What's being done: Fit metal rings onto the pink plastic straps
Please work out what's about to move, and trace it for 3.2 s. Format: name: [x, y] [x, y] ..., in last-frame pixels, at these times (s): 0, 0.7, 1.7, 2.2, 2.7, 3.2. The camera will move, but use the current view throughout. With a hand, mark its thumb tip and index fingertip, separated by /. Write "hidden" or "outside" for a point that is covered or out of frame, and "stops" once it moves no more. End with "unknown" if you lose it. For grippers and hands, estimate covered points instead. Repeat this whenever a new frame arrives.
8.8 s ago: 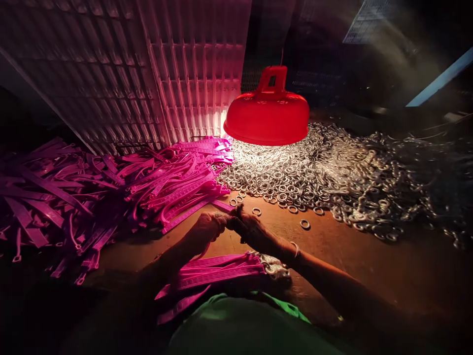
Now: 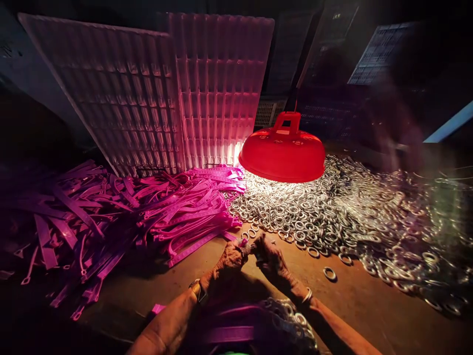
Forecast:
pink plastic strap: [203, 294] [210, 297] [217, 312] [222, 322] [223, 327] [211, 346]
metal ring with clasp: hidden [266, 238] [257, 249] [269, 298] hidden hidden
right hand: [258, 249]/[256, 251] [268, 236]/[266, 235] [255, 250]/[255, 253] [268, 319]/[262, 297] unknown

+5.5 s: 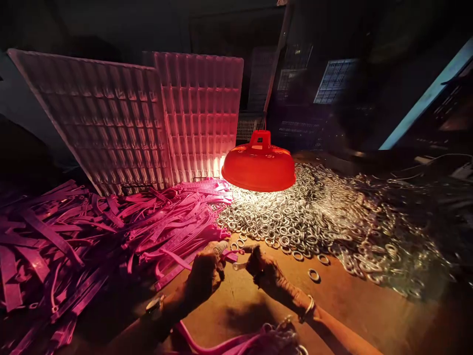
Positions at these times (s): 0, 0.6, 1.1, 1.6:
metal ring with clasp: hidden hidden [253, 201] [239, 256]

